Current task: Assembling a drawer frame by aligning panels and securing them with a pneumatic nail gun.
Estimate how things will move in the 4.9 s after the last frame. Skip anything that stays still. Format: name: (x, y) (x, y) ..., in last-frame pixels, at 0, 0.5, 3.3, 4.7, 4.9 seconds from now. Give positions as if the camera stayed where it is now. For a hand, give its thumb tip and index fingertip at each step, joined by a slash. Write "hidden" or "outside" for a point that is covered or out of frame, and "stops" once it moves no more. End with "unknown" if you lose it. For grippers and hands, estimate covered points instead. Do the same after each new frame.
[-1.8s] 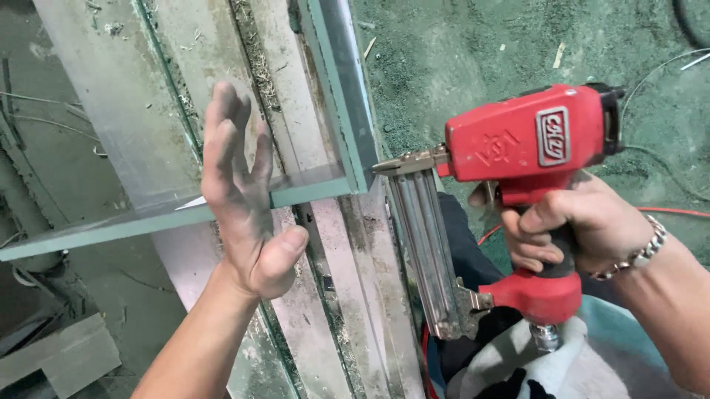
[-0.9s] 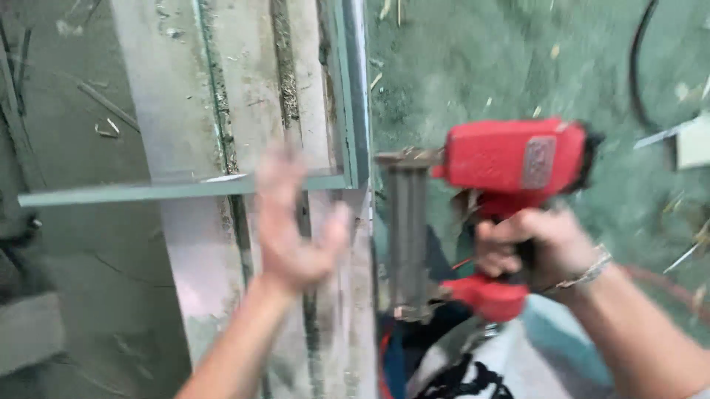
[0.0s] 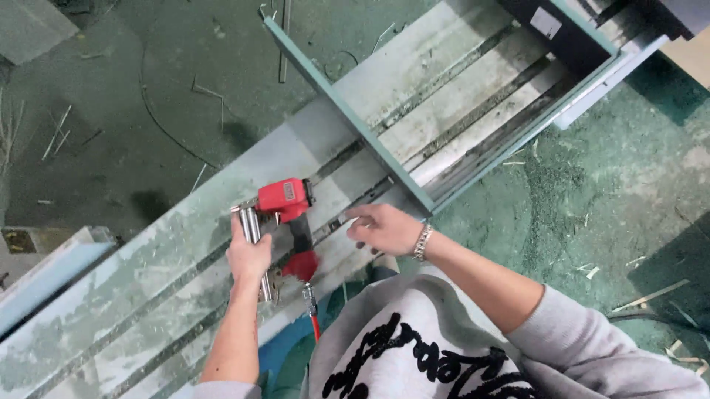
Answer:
three-sided dark drawer frame: (349, 116) (349, 116) (370, 97) (391, 74) (391, 74)
left hand: (267, 239)/(237, 218) (374, 192)/(353, 199) unknown
right hand: (353, 233)/(352, 218) (522, 61)/(524, 49) (577, 54)/(600, 57) outside outside

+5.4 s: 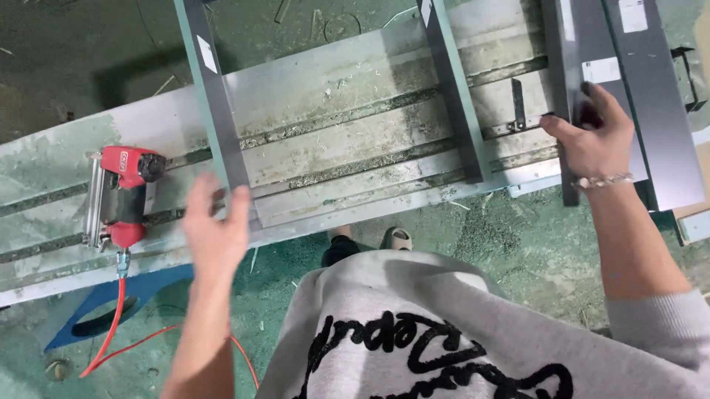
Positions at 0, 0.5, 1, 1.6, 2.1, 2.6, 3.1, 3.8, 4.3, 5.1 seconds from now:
red pneumatic nail gun: (124, 191) (124, 191) (124, 191) (124, 191) (124, 191) (124, 191) (124, 191) (123, 178) (191, 165) (526, 296)
dark grooved drawer panel: (568, 78) (427, 126) (362, 211) (362, 206) (371, 212) (375, 209) stops
left hand: (249, 187)/(207, 171) (343, 217)/(309, 213) (346, 229)/(336, 223) (352, 228)/(342, 217) (235, 249)/(237, 248) (241, 241)/(249, 243) (242, 241)/(256, 260) (148, 201)/(98, 182) (185, 210)/(189, 150) (489, 177)/(500, 170)
right hand: (543, 120)/(581, 86) (407, 222)/(398, 198) (479, 203)/(493, 172) (475, 199)/(485, 184) (477, 199)/(492, 189) (482, 197)/(487, 203) (484, 198)/(487, 201) (502, 218)/(523, 209) (329, 268)/(347, 219) (501, 313)/(490, 283)

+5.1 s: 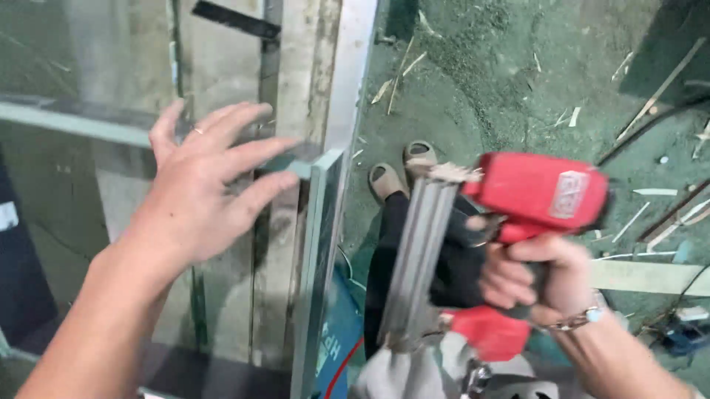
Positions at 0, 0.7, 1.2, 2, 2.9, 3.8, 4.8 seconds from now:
red pneumatic nail gun: (510, 233) (424, 182) (421, 186) (426, 190) (429, 194) (433, 211) (424, 216)
left hand: (292, 189)/(297, 153) (309, 181)/(321, 169) (311, 181)/(320, 166) (312, 181)/(318, 162) (312, 181)/(321, 163) (309, 177)/(319, 171) (288, 169)/(317, 157)
right hand: (520, 255)/(471, 231) (436, 236)/(403, 224) (430, 239)/(442, 253) (430, 247)/(442, 256) (432, 249)/(409, 236) (440, 261)/(404, 240) (435, 264)/(399, 240)

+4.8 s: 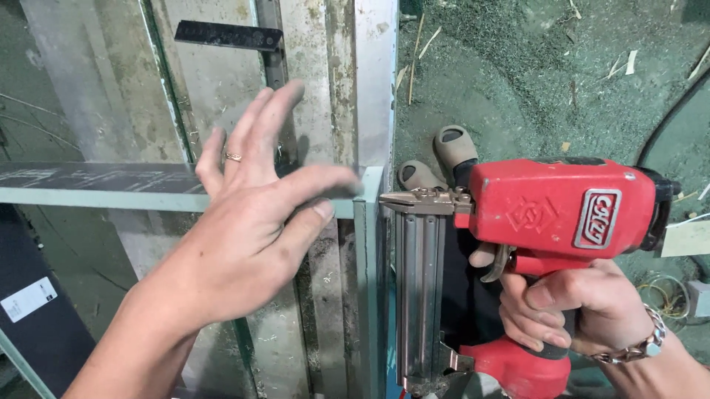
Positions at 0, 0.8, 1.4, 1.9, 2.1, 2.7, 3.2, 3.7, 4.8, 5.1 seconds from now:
red pneumatic nail gun: (532, 253) (508, 237) (609, 299) outside outside outside outside outside outside outside
left hand: (322, 210)/(354, 185) (324, 201)/(288, 88) (290, 220)/(192, 81) outside outside outside outside outside/(438, 388) outside/(443, 394) outside/(444, 395)
right hand: (535, 296)/(475, 267) (514, 275)/(465, 250) (608, 313)/(508, 253) outside outside outside outside outside outside outside

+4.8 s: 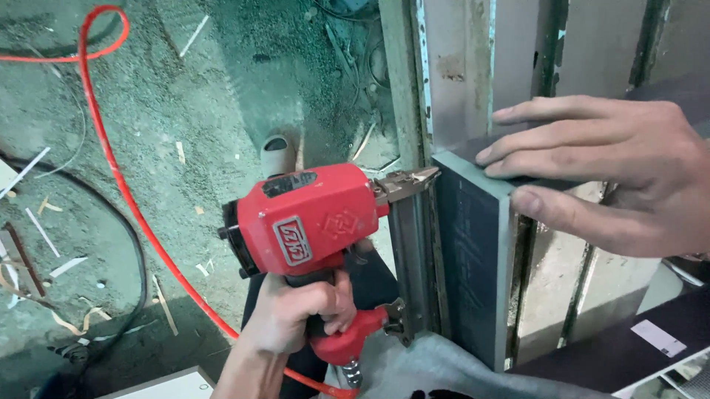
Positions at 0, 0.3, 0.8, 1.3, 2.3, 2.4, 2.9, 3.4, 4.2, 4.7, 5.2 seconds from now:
red pneumatic nail gun: (322, 249) (322, 252) (323, 265) (337, 288) (288, 306) (256, 388) outside outside outside stops
small black try square: (541, 397) (541, 397) (541, 397) (541, 397) (541, 397) (541, 397) (541, 397) (541, 397) (581, 337) (531, 238) (524, 211)
left hand: (336, 302)/(369, 254) (337, 303)/(369, 256) (341, 322)/(372, 269) (352, 350)/(384, 293) (327, 344)/(326, 312) (317, 395)/(316, 322) outside outside (695, 281)/(676, 248) (552, 170)/(520, 166) (531, 174)/(513, 155)
right hand: (515, 199)/(495, 171) (516, 201)/(494, 172) (548, 188)/(556, 50) (605, 173)/(582, 19) (601, 159)/outside (607, 144)/outside (548, 349)/(559, 314) outside (597, 396)/(584, 383) (515, 254)/(578, 244) (508, 229)/(541, 229)

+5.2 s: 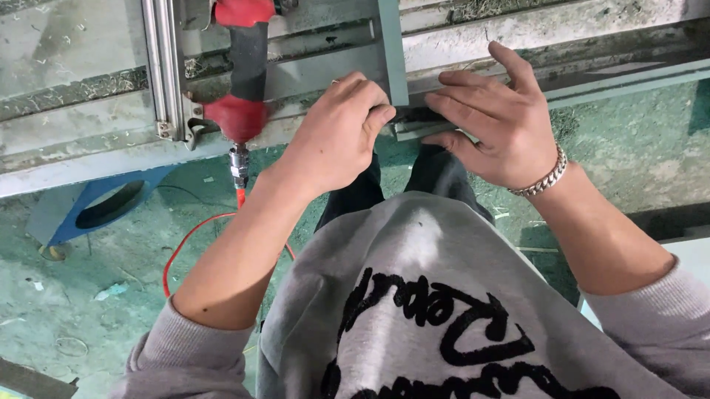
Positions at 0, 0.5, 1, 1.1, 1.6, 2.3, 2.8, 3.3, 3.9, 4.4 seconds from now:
left hand: (388, 113)/(376, 119) (386, 113)/(376, 127) (387, 117)/(374, 130) (387, 120)/(375, 130) (385, 119)/(375, 132) (381, 117)/(375, 130) (384, 120)/(375, 133) (375, 117)/(368, 130) (376, 120)/(372, 131) (377, 132)/(376, 138)
right hand: (421, 135)/(431, 104) (420, 128)/(428, 107) (419, 133)/(427, 109) (419, 133)/(427, 110) (417, 133)/(424, 109) (423, 129)/(423, 108) (417, 137)/(424, 110) (409, 139)/(425, 99) (422, 129)/(418, 113) (413, 134)/(413, 110)

